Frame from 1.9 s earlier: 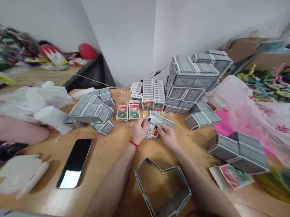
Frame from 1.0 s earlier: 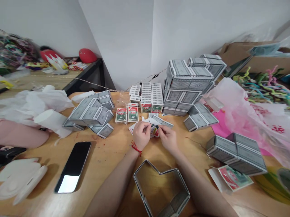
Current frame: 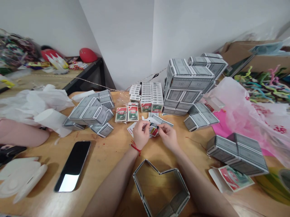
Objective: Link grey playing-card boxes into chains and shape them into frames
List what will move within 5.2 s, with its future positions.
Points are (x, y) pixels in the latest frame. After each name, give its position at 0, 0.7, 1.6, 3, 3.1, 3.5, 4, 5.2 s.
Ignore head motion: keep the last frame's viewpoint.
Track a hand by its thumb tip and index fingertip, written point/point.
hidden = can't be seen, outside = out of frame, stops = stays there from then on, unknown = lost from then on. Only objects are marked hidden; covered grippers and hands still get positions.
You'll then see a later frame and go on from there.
playing card with colorful printed face: (154, 130) (153, 130) (155, 130) (156, 129) (157, 130) (159, 129) (158, 128) (155, 125)
left hand: (148, 124)/(149, 125) (148, 124)/(148, 124) (151, 126)/(151, 125) (154, 127)/(155, 128) (155, 127)/(156, 127) (154, 128)/(158, 125) (154, 127)/(157, 126) (149, 123)/(150, 125)
right hand: (157, 128)/(156, 129) (157, 128)/(156, 129) (158, 127)/(158, 129) (162, 127)/(160, 126) (163, 127)/(161, 127) (167, 126)/(164, 124) (161, 126)/(163, 123) (163, 124)/(161, 123)

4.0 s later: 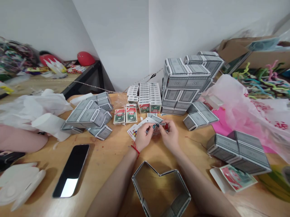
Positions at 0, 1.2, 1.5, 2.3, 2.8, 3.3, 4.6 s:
left hand: (153, 128)/(156, 126) (147, 124)/(149, 126) (147, 124)/(149, 125) (152, 127)/(153, 123) (151, 127)/(152, 126) (148, 126)/(150, 125) (150, 127)/(152, 123)

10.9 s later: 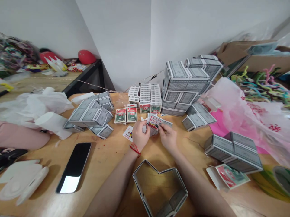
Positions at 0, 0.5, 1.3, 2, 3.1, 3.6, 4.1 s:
playing card with colorful printed face: (154, 122) (153, 123) (151, 124) (154, 125) (155, 126) (153, 127) (151, 128)
left hand: (147, 126)/(147, 123) (146, 126)/(146, 125) (146, 126)/(146, 127) (149, 124)/(152, 125) (150, 125)/(150, 129) (149, 124)/(147, 131) (146, 124)/(145, 133)
right hand: (159, 127)/(157, 127) (157, 128)/(155, 127) (156, 129)/(154, 128) (157, 127)/(154, 128) (158, 128)/(157, 132) (155, 129)/(154, 133) (154, 130)/(154, 136)

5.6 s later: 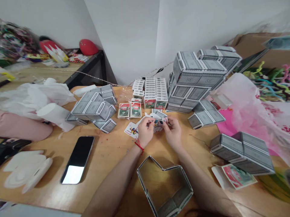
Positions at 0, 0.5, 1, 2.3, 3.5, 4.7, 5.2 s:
left hand: (154, 122)/(155, 122) (154, 123)/(156, 124) (154, 123)/(156, 124) (157, 125)/(159, 119) (152, 119)/(149, 117) (154, 121)/(156, 121) (154, 121)/(156, 120)
right hand: (163, 123)/(164, 120) (162, 126)/(159, 123) (164, 127)/(160, 123) (168, 124)/(164, 123) stops

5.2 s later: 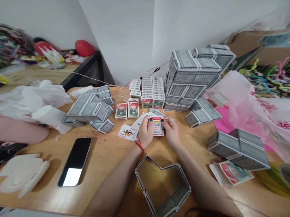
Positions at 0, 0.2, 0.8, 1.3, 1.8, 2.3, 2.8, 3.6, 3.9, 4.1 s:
right hand: (162, 121)/(163, 121) (163, 122)/(162, 119) (161, 122)/(161, 120) (163, 124)/(161, 122) (165, 124)/(162, 124) (161, 125)/(159, 125) (163, 125)/(161, 122) (162, 125)/(160, 126) stops

